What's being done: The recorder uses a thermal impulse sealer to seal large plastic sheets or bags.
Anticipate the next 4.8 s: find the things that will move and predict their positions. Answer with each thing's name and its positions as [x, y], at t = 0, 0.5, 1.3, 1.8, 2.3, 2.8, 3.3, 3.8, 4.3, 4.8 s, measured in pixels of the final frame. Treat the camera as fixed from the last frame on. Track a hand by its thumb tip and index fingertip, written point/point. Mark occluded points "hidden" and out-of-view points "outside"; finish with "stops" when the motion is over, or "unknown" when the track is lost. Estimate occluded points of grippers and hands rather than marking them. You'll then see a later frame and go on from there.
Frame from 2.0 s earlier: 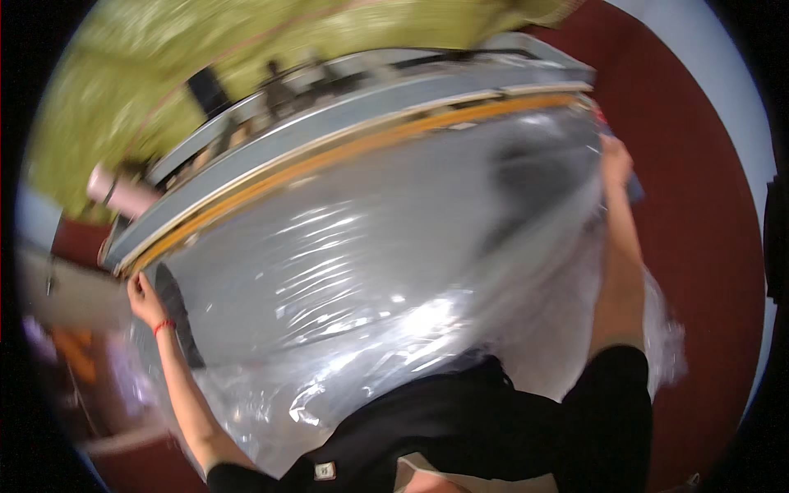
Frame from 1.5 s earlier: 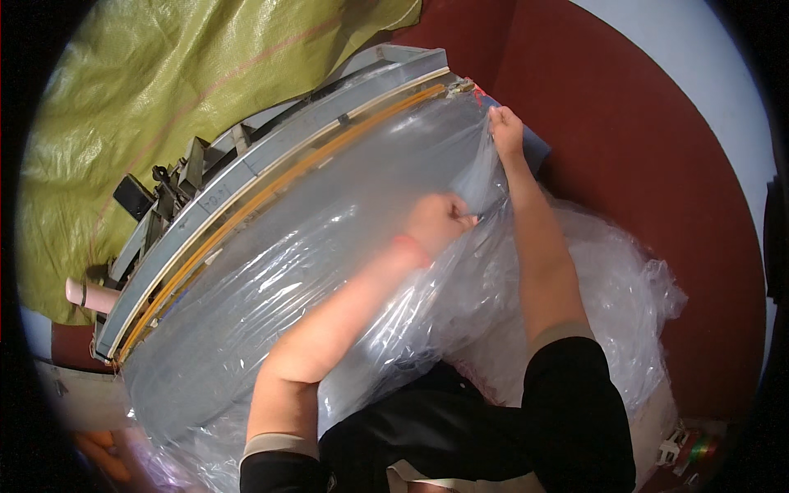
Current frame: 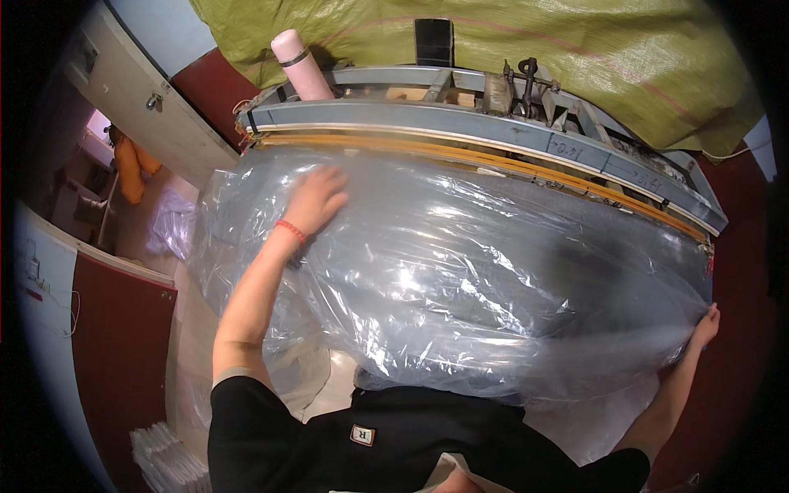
large clear plastic sheet: [432, 283] [442, 287] [499, 263] [509, 263] [472, 267] [409, 282] [456, 312] [442, 316] [437, 303] [440, 300]
left hand: [343, 200]/[345, 176] [388, 176]/[379, 166] [291, 140]/[293, 147] [292, 137]/[293, 141] [304, 150]/[303, 146] [248, 206]/[236, 199] [323, 268]/[313, 234] [327, 245]/[326, 228] [307, 174]/[304, 170] [343, 192]/[336, 192]
right hand: [714, 304]/[712, 307] [723, 364]/[721, 358] [694, 230]/[691, 231] [702, 235]/[701, 237] [694, 193]/[700, 194] [581, 213]/[581, 219] [688, 298]/[687, 305] stops

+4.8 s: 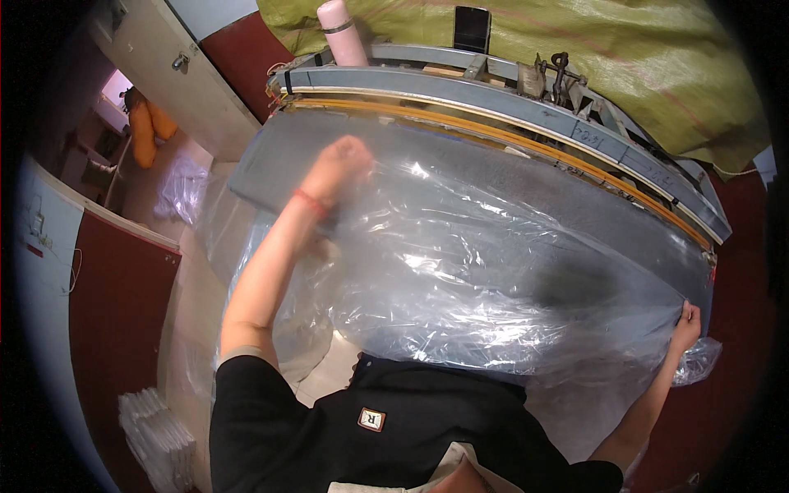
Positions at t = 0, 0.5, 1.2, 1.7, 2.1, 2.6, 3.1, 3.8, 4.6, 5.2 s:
large clear plastic sheet: [456, 271] [467, 269] [504, 260] [504, 241] [500, 245] [477, 281] [464, 282] [433, 281] [431, 252] [434, 253]
left hand: [371, 156]/[365, 155] [373, 137]/[366, 132] [343, 106]/[343, 110] [339, 99]/[336, 106] [316, 101]/[328, 109] [385, 136]/[387, 140] [422, 158]/[431, 155] [231, 210]/[228, 205] [289, 147]/[283, 142] [213, 162]/[212, 156]
right hand: [689, 302]/[688, 308] [688, 301]/[686, 308] [696, 259]/[693, 259] [687, 224]/[688, 230] [696, 226]/[696, 228] [678, 363]/[677, 367] [555, 173]/[552, 152] [697, 252]/[695, 248] [706, 305]/[709, 308] [720, 291]/[725, 301]

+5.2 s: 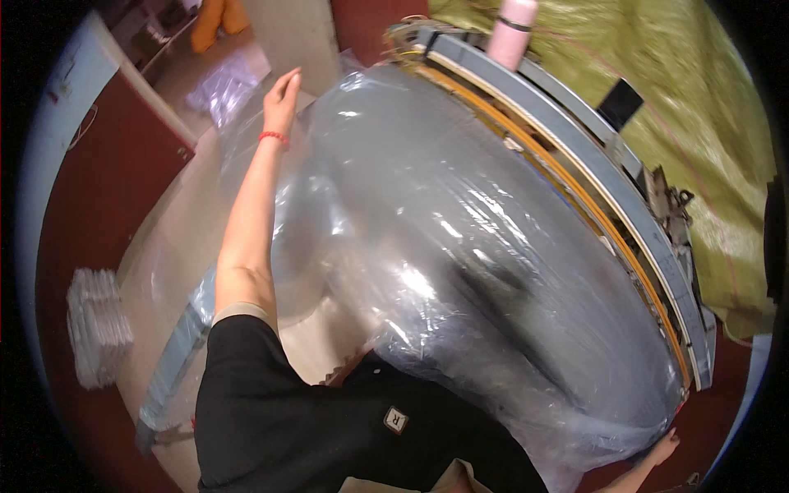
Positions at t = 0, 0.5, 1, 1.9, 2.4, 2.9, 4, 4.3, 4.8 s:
large clear plastic sheet: [456, 271] [442, 270] [411, 264] [364, 314] [398, 293] [434, 255] [595, 408] [576, 400] [584, 403]
left hand: [303, 80]/[303, 72] [272, 210]/[274, 208] [163, 235]/[164, 228] [391, 262]/[399, 220] [216, 165]/[224, 154] [216, 360]/[219, 333] [639, 375]/[658, 353] [608, 362]/[609, 356] [454, 293]/[460, 295]
right hand: [676, 427]/[674, 436] [690, 375]/[691, 379] [686, 314]/[688, 310] [570, 281]/[523, 306] [666, 298]/[696, 225] [657, 305]/[664, 285] [650, 383]/[648, 366] [651, 367]/[646, 364] [657, 427]/[656, 434]

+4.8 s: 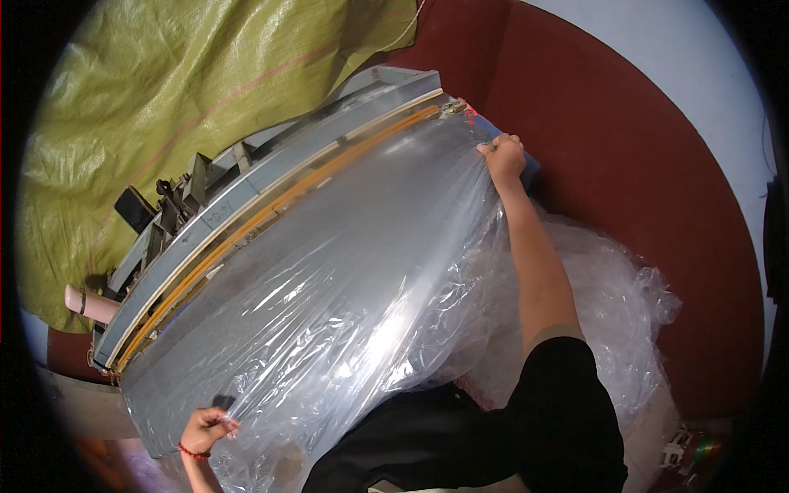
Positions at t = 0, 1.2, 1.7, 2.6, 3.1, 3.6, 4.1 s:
large clear plastic sheet: [364, 314] [258, 373] [279, 375] [278, 322] [275, 335] [226, 388] [312, 362]
left hand: [231, 431]/[233, 426] [137, 391]/[129, 385] [175, 364]/[168, 363] [127, 350]/[132, 357] [125, 364]/[128, 364] [122, 408]/[121, 412] [214, 410]/[182, 391]
right hand: [484, 146]/[494, 146] [501, 134]/[510, 134] [538, 123]/[535, 121] [409, 115]/[416, 121] [426, 102]/[429, 109] [252, 260]/[258, 258] [478, 166]/[485, 168]

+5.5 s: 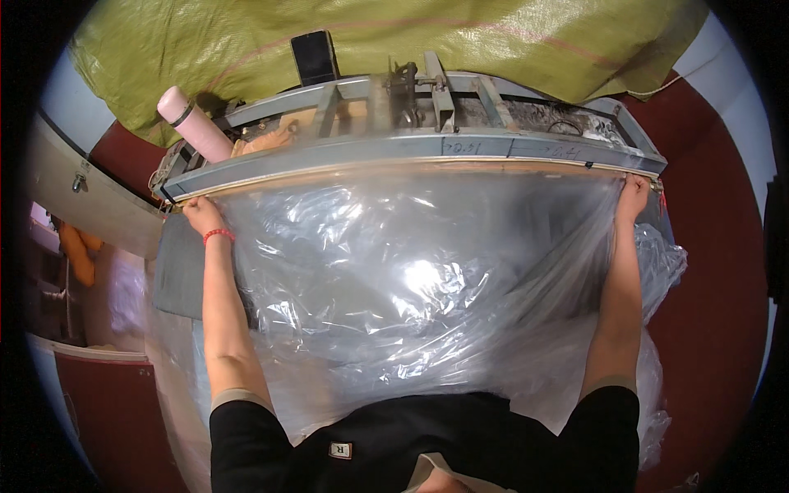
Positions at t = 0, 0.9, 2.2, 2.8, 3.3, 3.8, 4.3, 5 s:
large clear plastic sheet: [425, 277] [444, 325] [416, 356] [402, 372] [407, 359] [404, 366] [272, 311] [351, 312]
left hand: [200, 194]/[200, 198] [326, 390]/[324, 374] [412, 190]/[398, 190] [402, 217]/[374, 230] [314, 338]/[314, 334] [288, 403]/[291, 401] unknown
right hand: [628, 172]/[631, 176] [658, 256]/[664, 260] [553, 222]/[551, 167] [453, 231]/[447, 226] [593, 148]/[579, 155] [726, 321]/[726, 320] [645, 206]/[646, 208] [663, 230]/[665, 232]

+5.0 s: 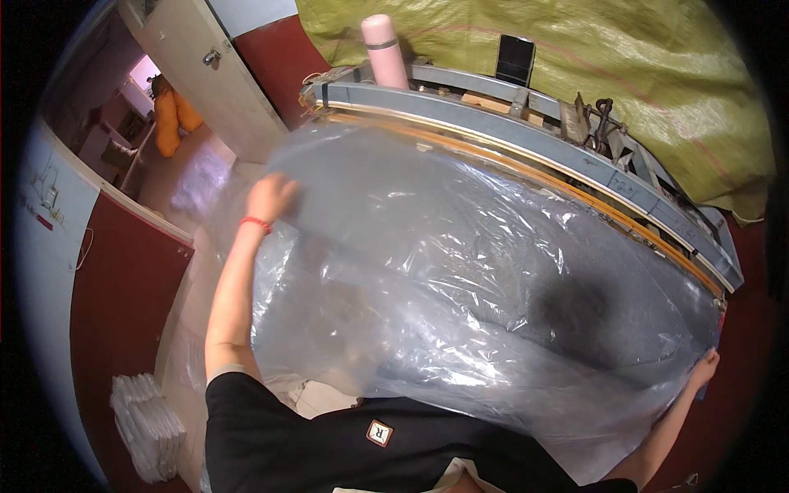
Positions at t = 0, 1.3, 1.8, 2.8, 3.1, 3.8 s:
large clear plastic sheet: [456, 290] [559, 341] [586, 363] [489, 321] [502, 301] [483, 301]
left hand: [291, 190]/[282, 186] [559, 273]/[570, 260] [570, 466]/[581, 459] [237, 239]/[248, 230] [210, 104]/[203, 101] [414, 217]/[416, 190]

